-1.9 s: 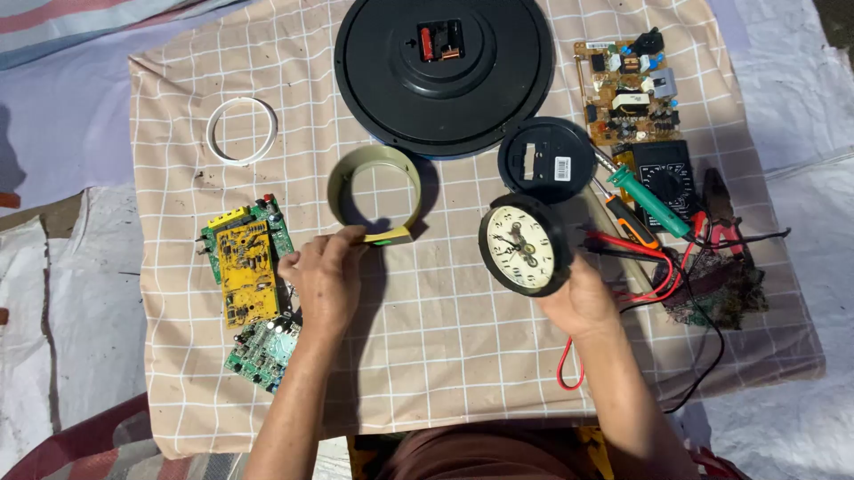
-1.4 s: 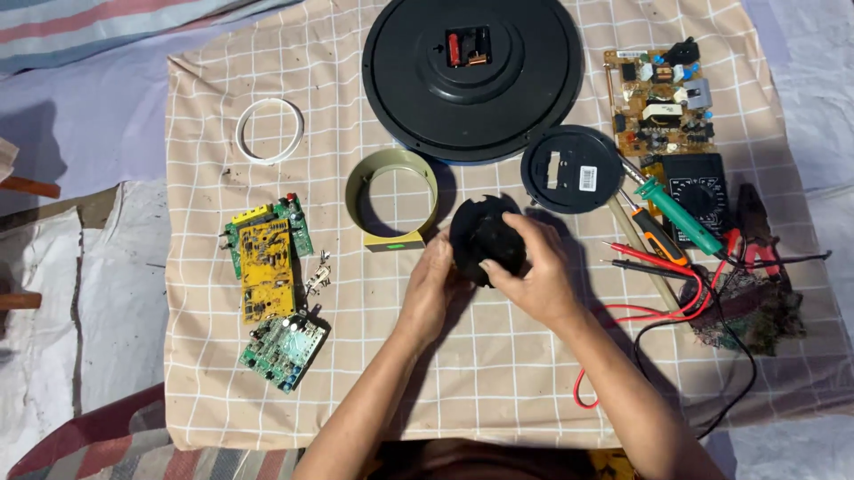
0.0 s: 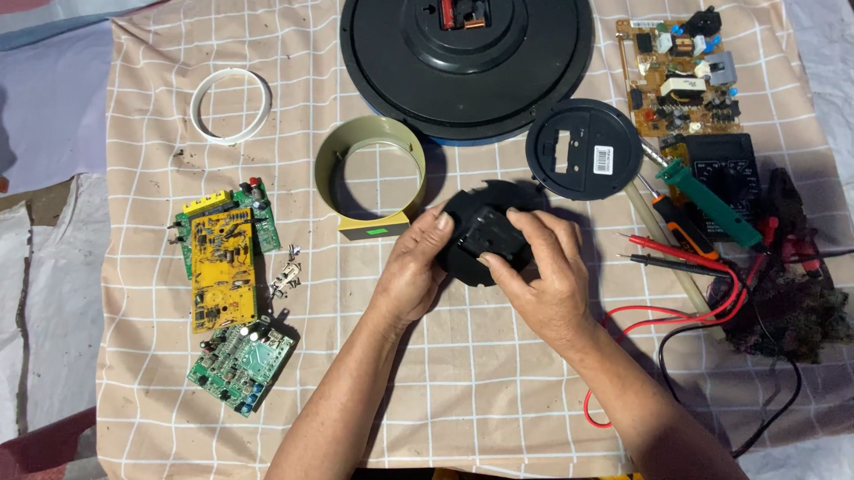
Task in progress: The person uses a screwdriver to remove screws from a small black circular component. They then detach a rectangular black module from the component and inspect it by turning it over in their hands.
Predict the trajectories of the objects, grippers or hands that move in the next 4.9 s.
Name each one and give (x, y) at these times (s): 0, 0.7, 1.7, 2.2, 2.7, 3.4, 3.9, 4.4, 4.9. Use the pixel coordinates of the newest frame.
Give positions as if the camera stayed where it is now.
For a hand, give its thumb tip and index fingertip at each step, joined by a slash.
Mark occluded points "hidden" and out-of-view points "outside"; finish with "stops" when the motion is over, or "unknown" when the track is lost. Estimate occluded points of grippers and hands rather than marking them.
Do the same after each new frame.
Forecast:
small black round clock dial with movement: (490, 235) (484, 229) (480, 224) (485, 230) (491, 231) (490, 233) (492, 239) (501, 254) (503, 253)
orange and black screwdriver: (678, 221) (678, 221) (678, 221) (678, 221) (685, 215) (797, 234) (598, 213) (714, 231) (653, 222)
left hand: (450, 213)/(467, 190) (436, 215)/(452, 205) (469, 227)/(461, 207) (472, 232)/(463, 207) (470, 241)/(469, 208) (470, 244)/(467, 211) (471, 244)/(471, 205) (495, 259)/(482, 206) (490, 255)/(487, 203)
right hand: (487, 252)/(512, 213) (487, 262)/(523, 222) (495, 257)/(522, 217) (684, 231)/(687, 226) (695, 235)/(706, 220) (801, 241)/(846, 221) (566, 237)/(589, 191) (680, 235)/(680, 232) (605, 233)/(749, 132)

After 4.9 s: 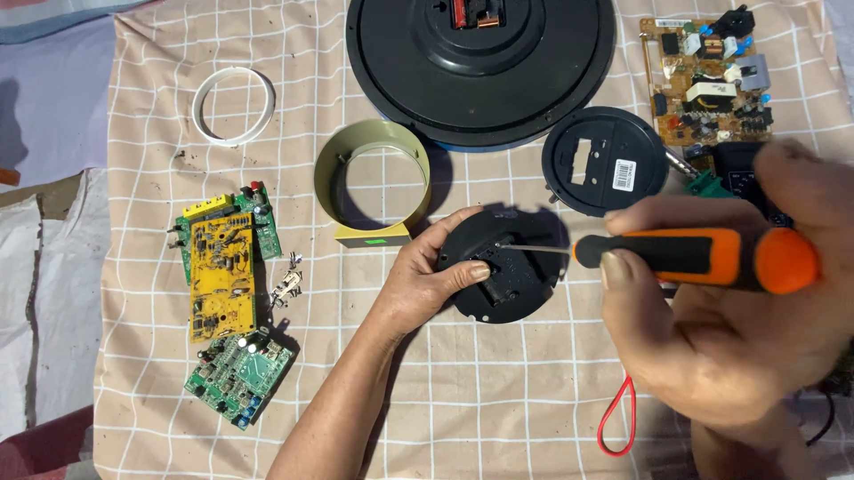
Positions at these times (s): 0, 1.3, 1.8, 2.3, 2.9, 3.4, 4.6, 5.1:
orange and black screwdriver: (660, 255) (580, 260) (561, 272) (579, 263) (581, 254) (584, 252) (579, 262) (569, 263)
right hand: (608, 255)/(778, 151) (592, 275)/(640, 220) (603, 304)/(644, 262) (588, 305)/(672, 267) (636, 285)/(680, 267) (669, 279)/(725, 255) (618, 299)/(664, 281) (615, 304)/(672, 273)

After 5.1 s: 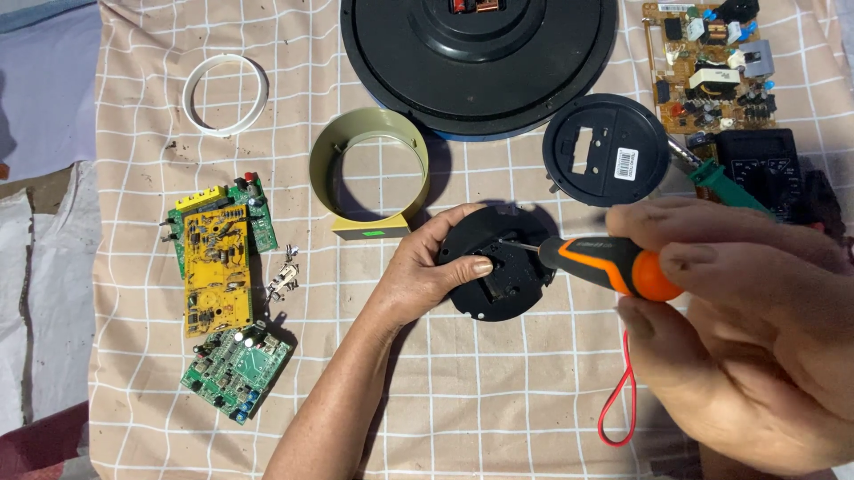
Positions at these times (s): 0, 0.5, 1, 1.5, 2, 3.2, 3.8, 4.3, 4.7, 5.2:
orange and black screwdriver: (591, 259) (588, 261) (589, 265) (596, 258) (589, 256) (602, 252) (612, 249) (693, 28) (563, 72) (605, 72)
right hand: (624, 299)/(685, 267) (644, 295)/(676, 283) (587, 333)/(681, 284) (623, 299)/(676, 266) (639, 288)/(683, 265) (634, 284)/(686, 259) (606, 279)/(681, 238) (719, 93)/(720, 81) (576, 114)/(613, 106) (649, 97)/(652, 99)

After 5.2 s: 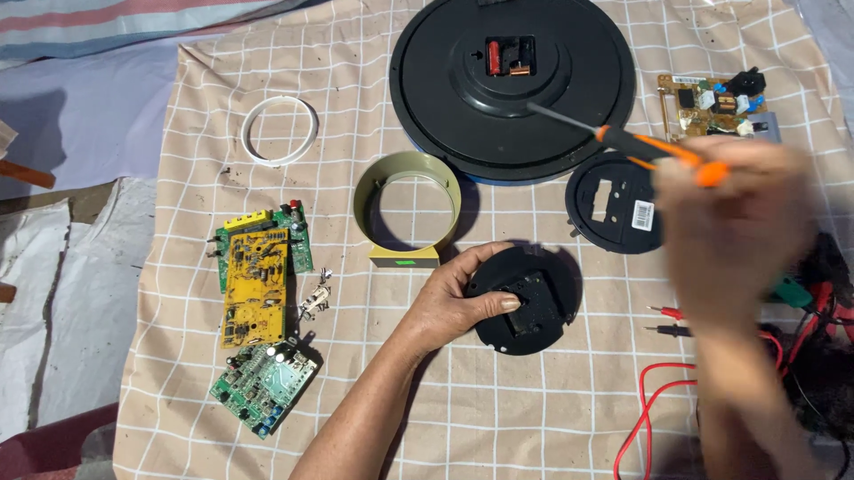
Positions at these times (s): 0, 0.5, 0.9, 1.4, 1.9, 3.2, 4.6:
orange and black screwdriver: (634, 144) (670, 312) (652, 297) (650, 296) (648, 299) (647, 303) (637, 300)
right hand: (674, 169)/(676, 170) (705, 344)/(796, 319) (671, 328)/(737, 296) (668, 327)/(745, 294) (668, 337)/(739, 303) (663, 340)/(729, 307) (669, 352)/(708, 321)

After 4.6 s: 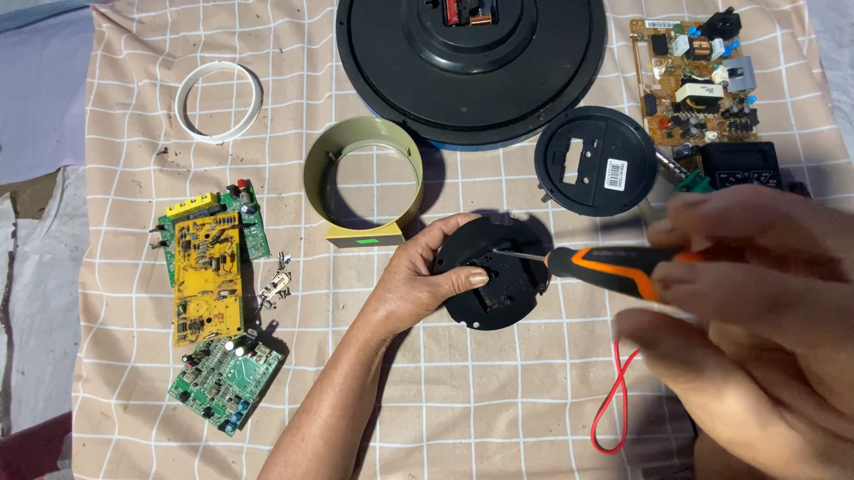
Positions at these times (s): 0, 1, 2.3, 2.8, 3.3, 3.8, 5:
orange and black screwdriver: (603, 268) (603, 256) (596, 255) (587, 259) (588, 269) (594, 256) (583, 265)
right hand: (638, 322)/(678, 286) (637, 293)/(708, 265) (645, 295)/(696, 258) (621, 302)/(679, 269) (593, 320)/(669, 275) (622, 295)/(687, 268) (605, 304)/(665, 269)

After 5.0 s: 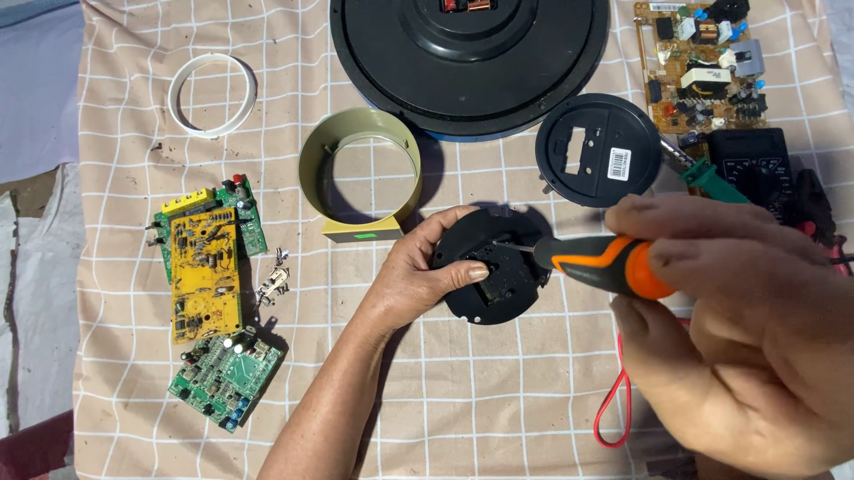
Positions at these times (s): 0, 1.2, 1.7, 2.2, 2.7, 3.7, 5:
right hand: (608, 300)/(672, 263) (603, 294)/(672, 261) (610, 291)/(675, 249) (622, 281)/(684, 234) (599, 288)/(671, 243) (617, 295)/(666, 244) (604, 279)/(660, 243)

